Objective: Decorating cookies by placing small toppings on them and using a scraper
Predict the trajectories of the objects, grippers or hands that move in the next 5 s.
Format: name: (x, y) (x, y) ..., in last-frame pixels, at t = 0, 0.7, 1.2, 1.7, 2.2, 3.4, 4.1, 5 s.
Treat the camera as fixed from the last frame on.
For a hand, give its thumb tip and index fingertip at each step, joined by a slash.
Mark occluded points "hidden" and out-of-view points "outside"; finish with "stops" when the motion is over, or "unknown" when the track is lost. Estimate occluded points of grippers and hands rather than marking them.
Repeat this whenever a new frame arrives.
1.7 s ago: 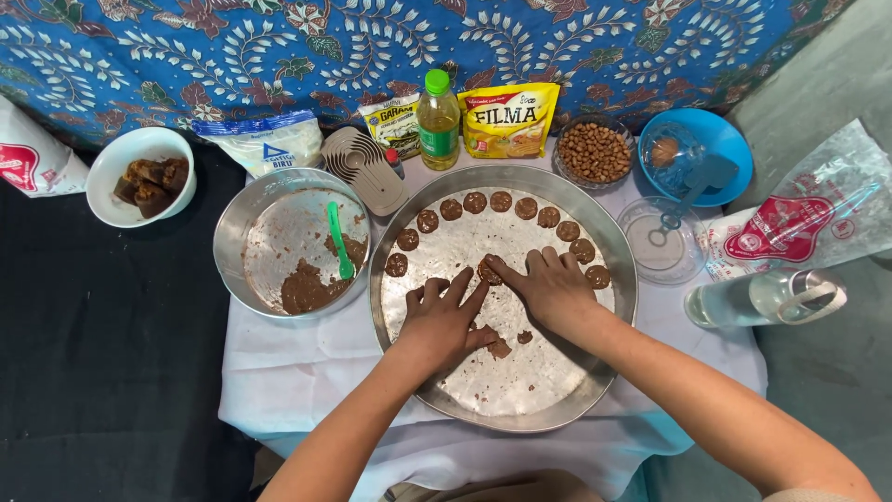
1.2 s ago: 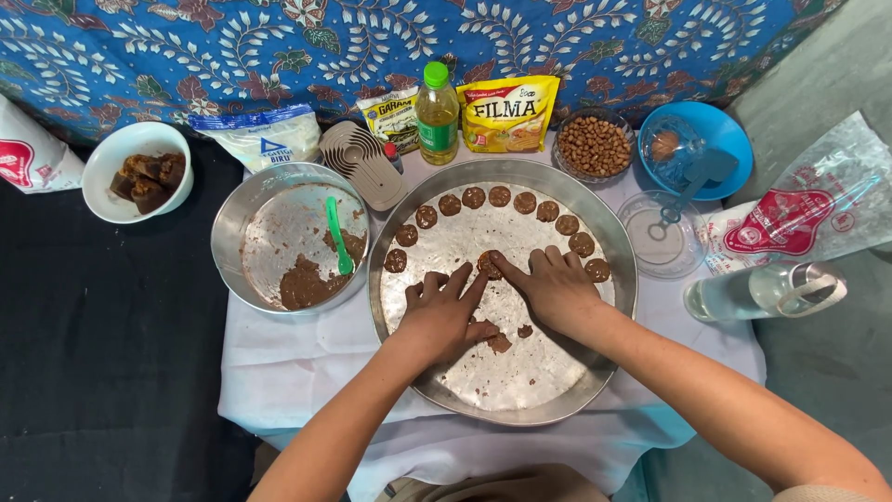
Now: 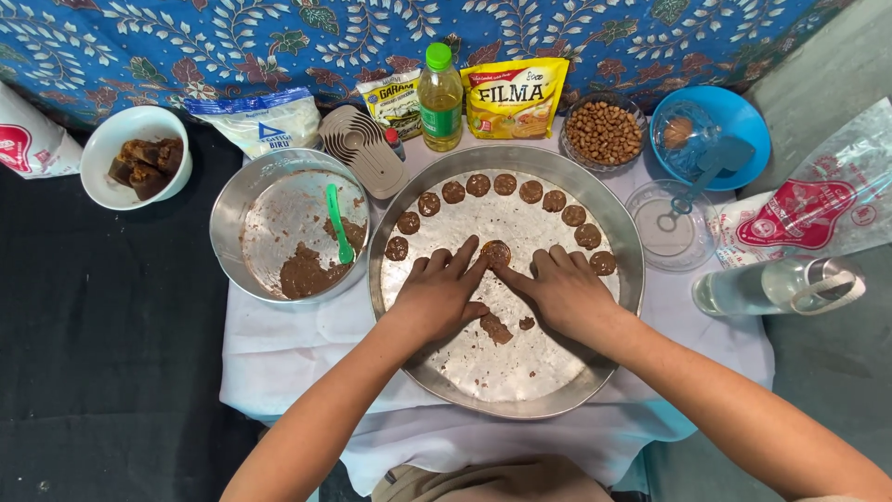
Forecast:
left hand: (485, 312)/(485, 259) (495, 299)/(482, 249) (498, 304)/(484, 251) (493, 318)/(487, 269) (488, 324)/(481, 275) (483, 326)/(481, 275) (479, 288)/(485, 251) (501, 316)/(490, 258)
right hand: (539, 287)/(498, 271) (536, 269)/(505, 249) (525, 264)/(495, 248) (531, 277)/(497, 254) (523, 317)/(495, 262) (532, 268)/(489, 250) (542, 272)/(505, 253) (525, 261)/(494, 246)

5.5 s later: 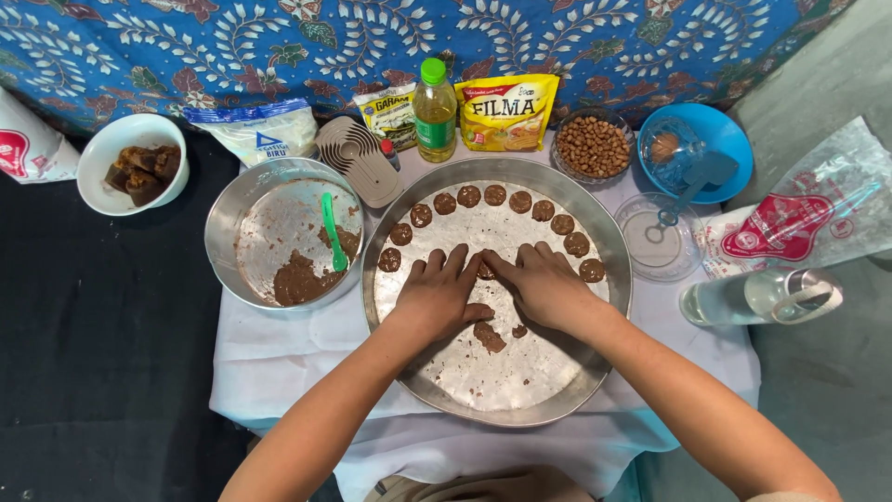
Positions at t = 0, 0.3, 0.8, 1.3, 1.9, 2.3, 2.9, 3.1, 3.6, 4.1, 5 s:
left hand: (494, 313)/(476, 258) (495, 314)/(479, 260) (490, 324)/(483, 267) (486, 331)/(477, 271) (478, 311)/(477, 259) (477, 318)/(474, 266) (477, 308)/(465, 254) (472, 303)/(463, 254) (469, 269)/(470, 259) (468, 262)/(474, 255) (468, 260)/(477, 256)
right hand: (519, 287)/(489, 258) (522, 297)/(494, 276) (524, 294)/(499, 277) (525, 283)/(495, 260) (524, 289)/(502, 242) (523, 299)/(497, 261) (516, 305)/(492, 271) (515, 316)/(489, 270) (506, 278)/(507, 254) (492, 284)/(505, 261) (494, 288)/(506, 265)

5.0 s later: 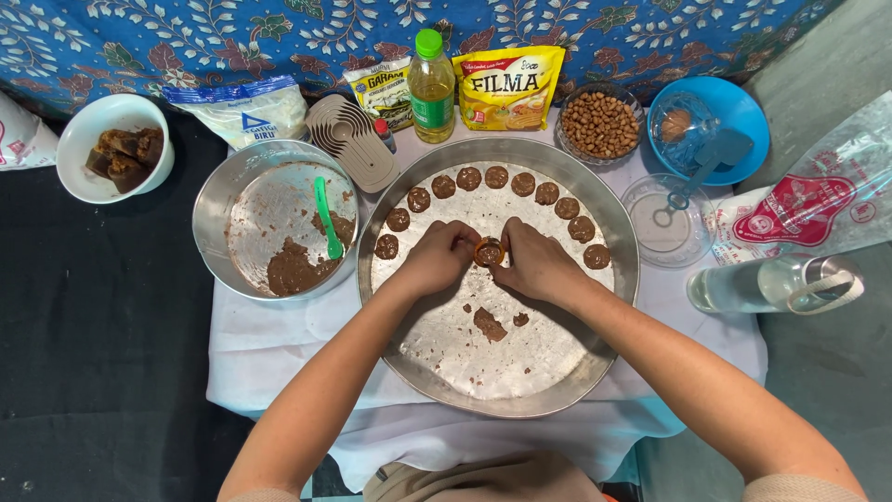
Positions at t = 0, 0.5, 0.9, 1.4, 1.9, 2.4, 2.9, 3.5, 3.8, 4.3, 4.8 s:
blue spatula: (698, 179) (698, 179) (698, 179) (698, 179) (745, 149) (550, 211) (536, 263) (555, 246) (554, 240) (546, 234) (529, 214)
orange ring cutter: (489, 252) (500, 281) (550, 283) stops
left hand: (468, 247)/(477, 242) (469, 261)/(477, 260) (470, 265)/(479, 259) (493, 293)/(496, 253) (483, 297)/(493, 266) (484, 237)/(468, 190) (494, 218)/(496, 237) (465, 304)/(466, 300) (467, 289)/(464, 288) (469, 296)/(473, 260) (477, 304)/(482, 262)
right hand: (495, 276)/(507, 252) (515, 283)/(501, 271) (555, 280)/(547, 271) (664, 192)/(695, 140) (708, 190)/(722, 143) (587, 227)/(585, 213) (511, 257)/(525, 272) (531, 238)/(528, 209) (534, 233)/(528, 225) (523, 229)/(512, 216) (509, 216)/(487, 207)

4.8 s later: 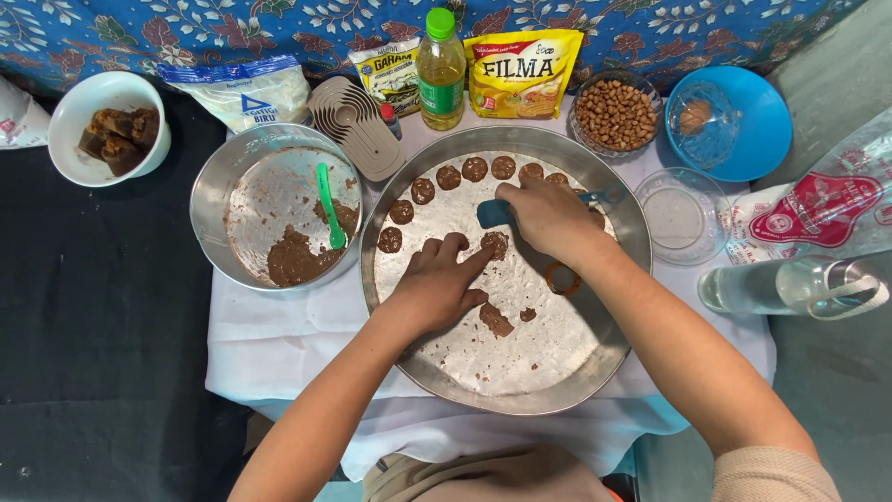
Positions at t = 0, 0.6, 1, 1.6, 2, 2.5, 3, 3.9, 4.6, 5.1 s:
blue spatula: (541, 206) (582, 215) (587, 238) (566, 264) (553, 272) (580, 254) (578, 238) (559, 217) (538, 203) (547, 213)
right hand: (518, 207)/(496, 197) (552, 223)/(536, 206) (553, 244)/(540, 226) (521, 263)/(527, 253) (507, 262)/(517, 256) (542, 251)/(540, 234) (546, 227)/(537, 222) (529, 212)/(507, 198) (503, 210)/(480, 203) (514, 215)/(493, 207)

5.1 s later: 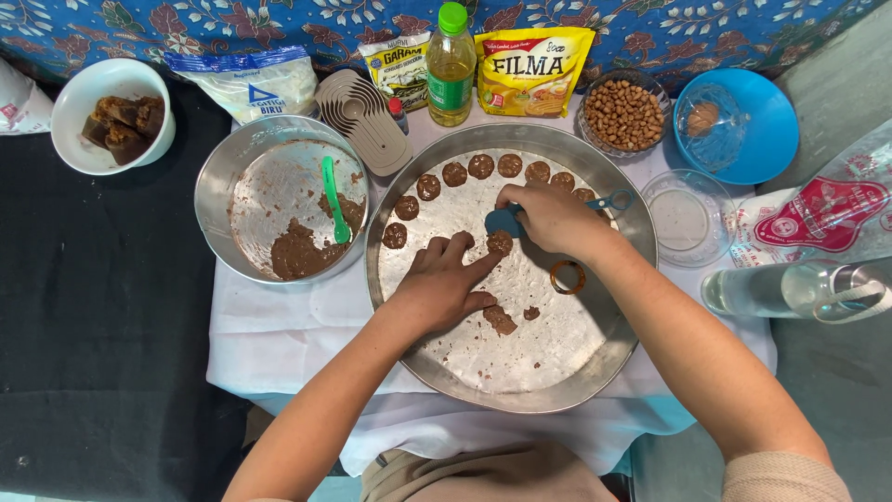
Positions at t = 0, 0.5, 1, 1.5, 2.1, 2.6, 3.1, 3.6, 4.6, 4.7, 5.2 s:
blue spatula: (555, 212) (558, 230) (555, 252) (552, 264) (540, 285) (557, 315) (572, 320) (572, 329) (580, 347) (581, 345) (580, 357)
round brown cookie: (499, 244) (499, 244) (500, 246) (499, 248) (481, 252) (478, 278) (489, 284) (482, 280) (483, 271) (482, 270) (485, 283)
left hand: (493, 299)/(499, 259) (491, 301)/(498, 259) (489, 302)/(498, 259) (487, 302)/(493, 263) (433, 199)/(456, 192) (430, 211)/(508, 191) (442, 220)/(516, 194) (491, 248)/(495, 186) (430, 214)/(479, 189) (429, 216)/(479, 188) (494, 259)/(490, 190)
right hand: (520, 213)/(499, 204) (522, 223)/(512, 213) (524, 234)/(519, 222) (499, 252)/(508, 231) (484, 248)/(483, 232) (503, 270)/(484, 248) (532, 267)/(510, 247) (550, 294)/(524, 258) (542, 326)/(496, 304) (536, 318)/(496, 298) (553, 306)/(526, 275)

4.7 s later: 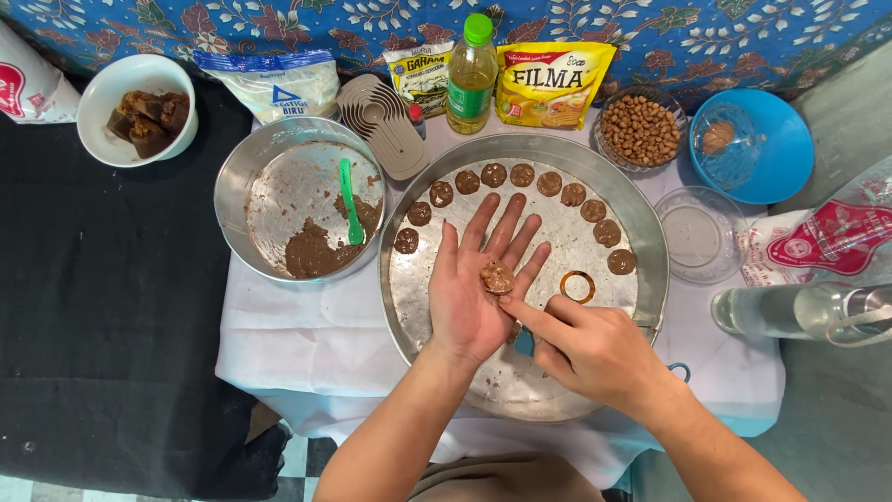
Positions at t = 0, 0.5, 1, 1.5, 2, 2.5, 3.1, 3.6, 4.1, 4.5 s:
blue spatula: (592, 357) (591, 368) (571, 367) (557, 349) (528, 250) (509, 243) (511, 255) (550, 265) (537, 267) (537, 267)
round brown cookie: (498, 278) (500, 290) (502, 295) (488, 290) (477, 214) (456, 211) stops
left hand: (446, 221)/(496, 197) (509, 267)/(508, 199) (496, 245)/(532, 208) (459, 223)/(511, 216) (395, 228)/(420, 209) (391, 233)/(416, 214) (410, 234)/(423, 212) (453, 261)/(452, 239) (460, 261)/(452, 218) (461, 264)/(451, 220)
right hand: (548, 327)/(509, 306) (565, 316)/(539, 285) (515, 303)/(513, 279) (492, 303)/(493, 270) (483, 215)/(474, 193) (462, 217)/(458, 199) (475, 215)/(460, 196) (492, 228)/(479, 206) (477, 231)/(465, 204) (474, 233)/(463, 205)

